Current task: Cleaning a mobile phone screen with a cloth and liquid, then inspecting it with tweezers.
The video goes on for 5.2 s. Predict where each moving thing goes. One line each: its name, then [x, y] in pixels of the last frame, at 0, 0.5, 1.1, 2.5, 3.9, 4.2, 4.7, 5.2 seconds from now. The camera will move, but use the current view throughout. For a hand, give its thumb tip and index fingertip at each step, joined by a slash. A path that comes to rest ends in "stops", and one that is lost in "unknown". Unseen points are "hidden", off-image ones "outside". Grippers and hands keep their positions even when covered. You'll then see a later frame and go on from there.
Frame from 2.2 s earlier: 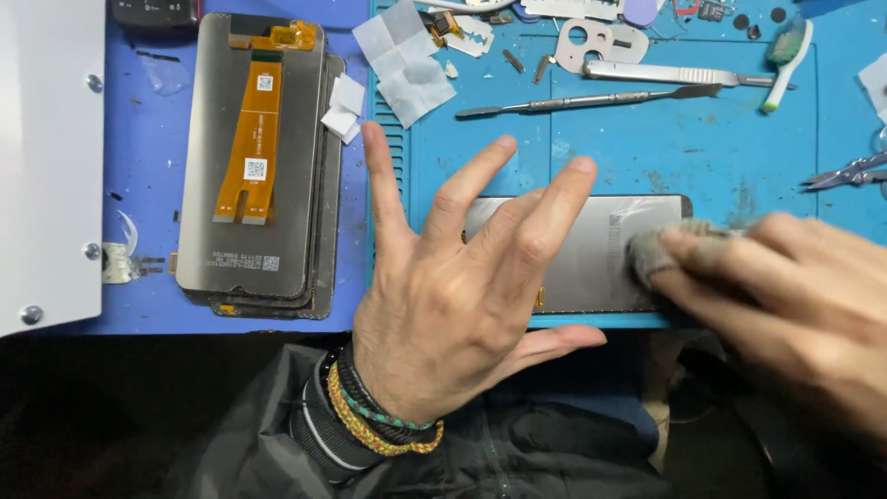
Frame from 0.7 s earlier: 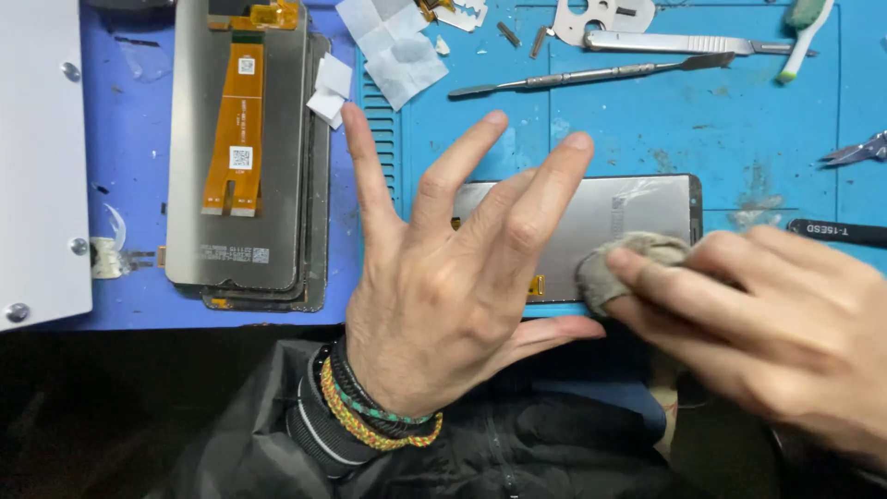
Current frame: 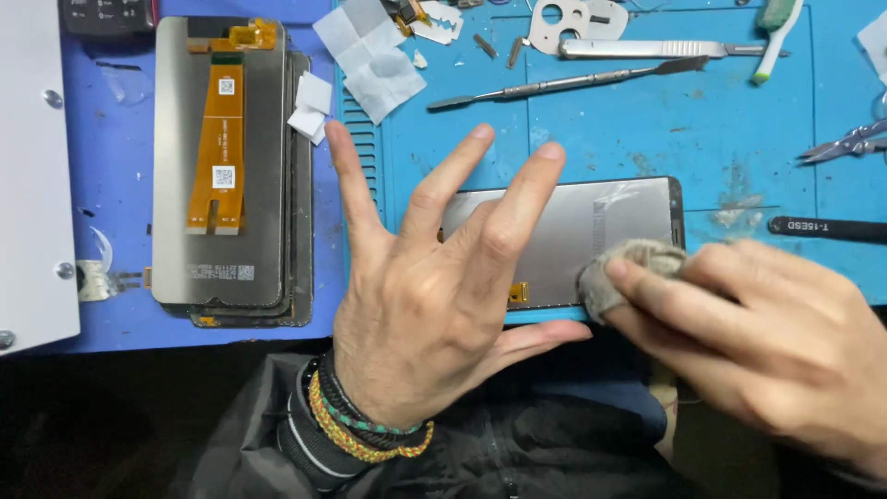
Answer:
grey frayed cleaning cloth: [619, 274] [642, 265] [660, 286] [697, 279] [683, 230] [681, 199] [678, 189] [681, 191]
right hand: [664, 326]/[630, 289] [693, 330]/[645, 291] [705, 349]/[658, 309] [723, 344]/[678, 296] [704, 303]/[667, 234] [706, 296]/[663, 218] [699, 269]/[649, 205] [692, 260]/[648, 202]

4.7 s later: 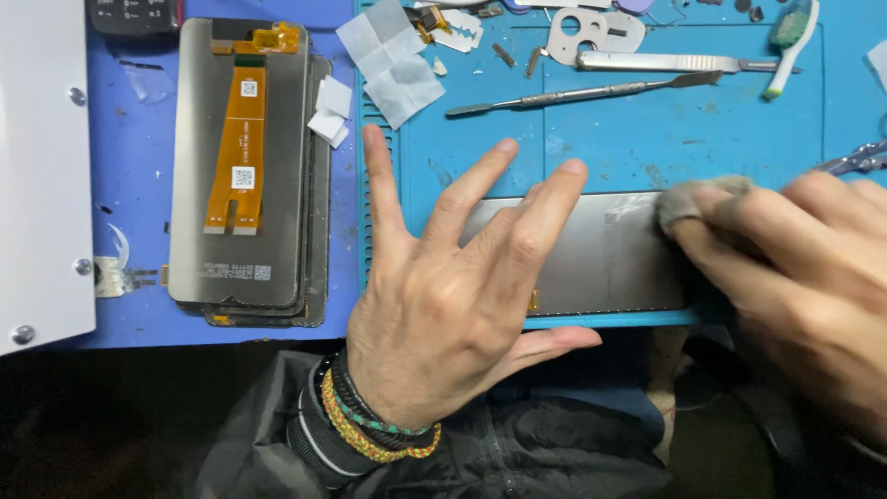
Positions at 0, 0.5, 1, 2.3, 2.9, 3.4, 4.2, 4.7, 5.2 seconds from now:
grey frayed cleaning cloth: [693, 202] [696, 204] [700, 201] [689, 202] [694, 199] [681, 195] [684, 202] [686, 274] [655, 234]
right hand: [712, 280]/[665, 217] [706, 272]/[663, 214] [719, 278]/[668, 211] [728, 273]/[679, 212] [736, 260]/[681, 214] [711, 258]/[666, 215] [711, 291]/[665, 214] [719, 349]/[678, 283] [685, 312]/[643, 247]

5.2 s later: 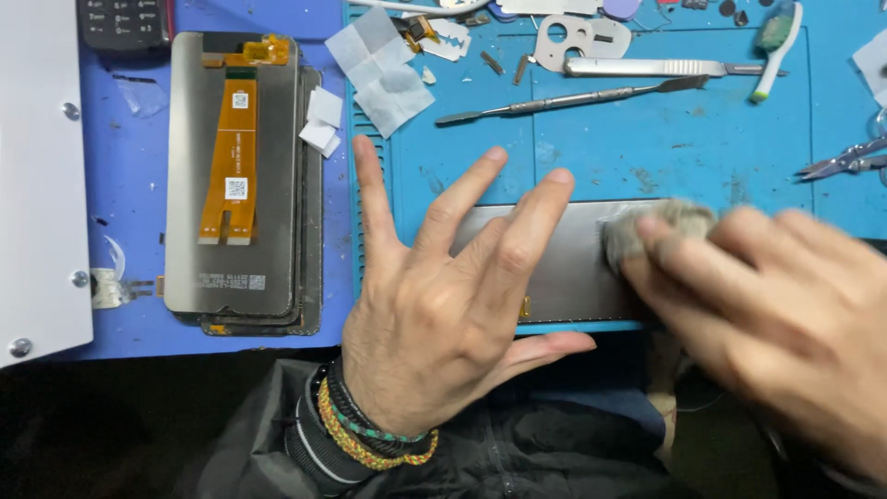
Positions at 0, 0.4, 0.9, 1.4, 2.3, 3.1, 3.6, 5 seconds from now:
grey frayed cleaning cloth: [646, 230] [637, 238] [637, 259] [618, 271] [605, 261] [703, 459] hidden outside
left hand: [600, 340]/[558, 182] [603, 344]/[562, 177] [604, 346]/[563, 182] [603, 347]/[565, 185] [622, 355]/[586, 188] [625, 351]/[609, 212] [593, 394]/[605, 387] outside
right hand: [678, 308]/[634, 243] [671, 329]/[622, 261] [679, 324]/[624, 271] [654, 326]/[614, 284] [618, 323]/[597, 295] [748, 492]/[707, 480] [647, 378]/[648, 385] outside

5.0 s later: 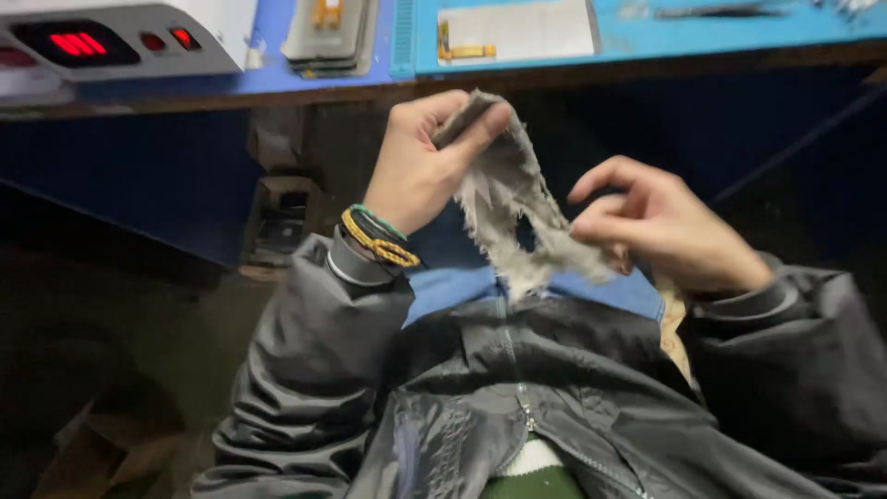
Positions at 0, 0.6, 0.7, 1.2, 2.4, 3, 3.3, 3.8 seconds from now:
grey frayed cleaning cloth: [510, 201] [523, 229] [518, 222] [561, 240] [552, 243] [528, 157] [470, 55] outside
left hand: [504, 122]/[507, 134] [540, 178]/[506, 217] [529, 169]/[521, 193] [581, 230]/[580, 238] [572, 230]/[544, 230] [519, 168]/[525, 150] [462, 62]/[466, 51] outside
right hand: [583, 230]/[576, 208] [538, 284]/[522, 208] [553, 260]/[541, 190] [622, 174]/[523, 200] [581, 243]/[581, 253] [554, 163]/[560, 172] outside outside

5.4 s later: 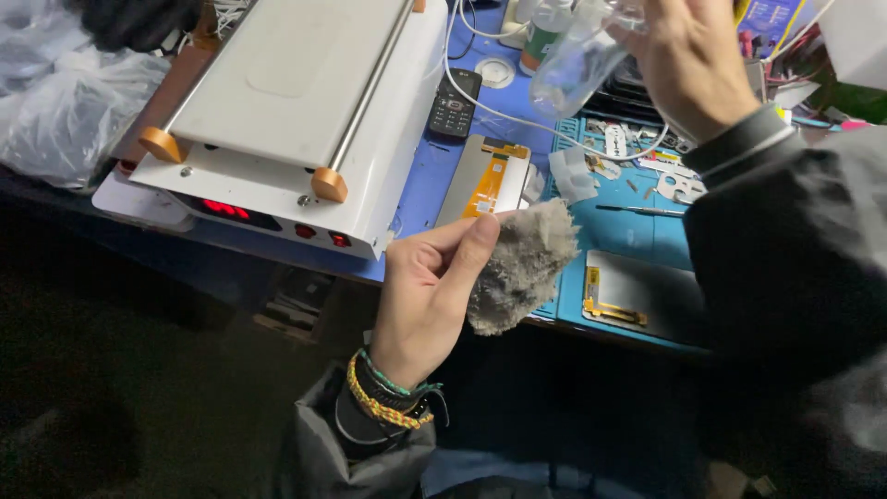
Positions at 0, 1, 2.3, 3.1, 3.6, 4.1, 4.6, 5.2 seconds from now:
grey frayed cleaning cloth: [521, 266] [661, 337] [823, 406] [692, 313] [682, 312] [674, 319] [680, 311] [681, 313]
left hand: [496, 228]/[519, 217] [650, 327]/[665, 314] [764, 419]/[771, 408] [663, 345]/[649, 260] [665, 335]/[638, 254] [667, 334]/[641, 255] [670, 341]/[643, 255] [667, 342]/[642, 254]

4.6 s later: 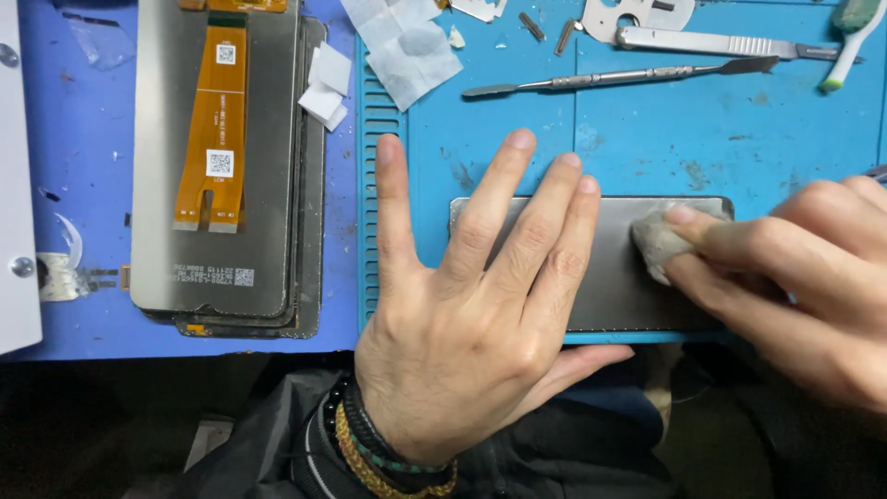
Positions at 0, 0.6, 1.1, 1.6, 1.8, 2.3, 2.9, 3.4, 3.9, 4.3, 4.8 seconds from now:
grey frayed cleaning cloth: [663, 240] [664, 257] [677, 248] [667, 276] [647, 304] [635, 307] [662, 325] [635, 323] [634, 287] [655, 283] [640, 240]
left hand: [634, 352]/[594, 185] [627, 355]/[591, 186] [630, 352]/[591, 182] [626, 351]/[589, 185] [631, 354]/[590, 187] [629, 356]/[590, 189] [622, 355]/[592, 188] [616, 356]/[592, 191] [624, 352]/[593, 189] [630, 354]/[597, 192] [627, 361]/[597, 197]
right hand: [701, 279]/[675, 258] [697, 314]/[665, 272] [706, 299]/[674, 271] [701, 321]/[663, 293] [687, 343]/[652, 314] [669, 342]/[648, 321] [675, 351]/[651, 329] [673, 367]/[641, 330] [685, 343]/[652, 311] [697, 327]/[657, 294] [682, 305]/[650, 263]

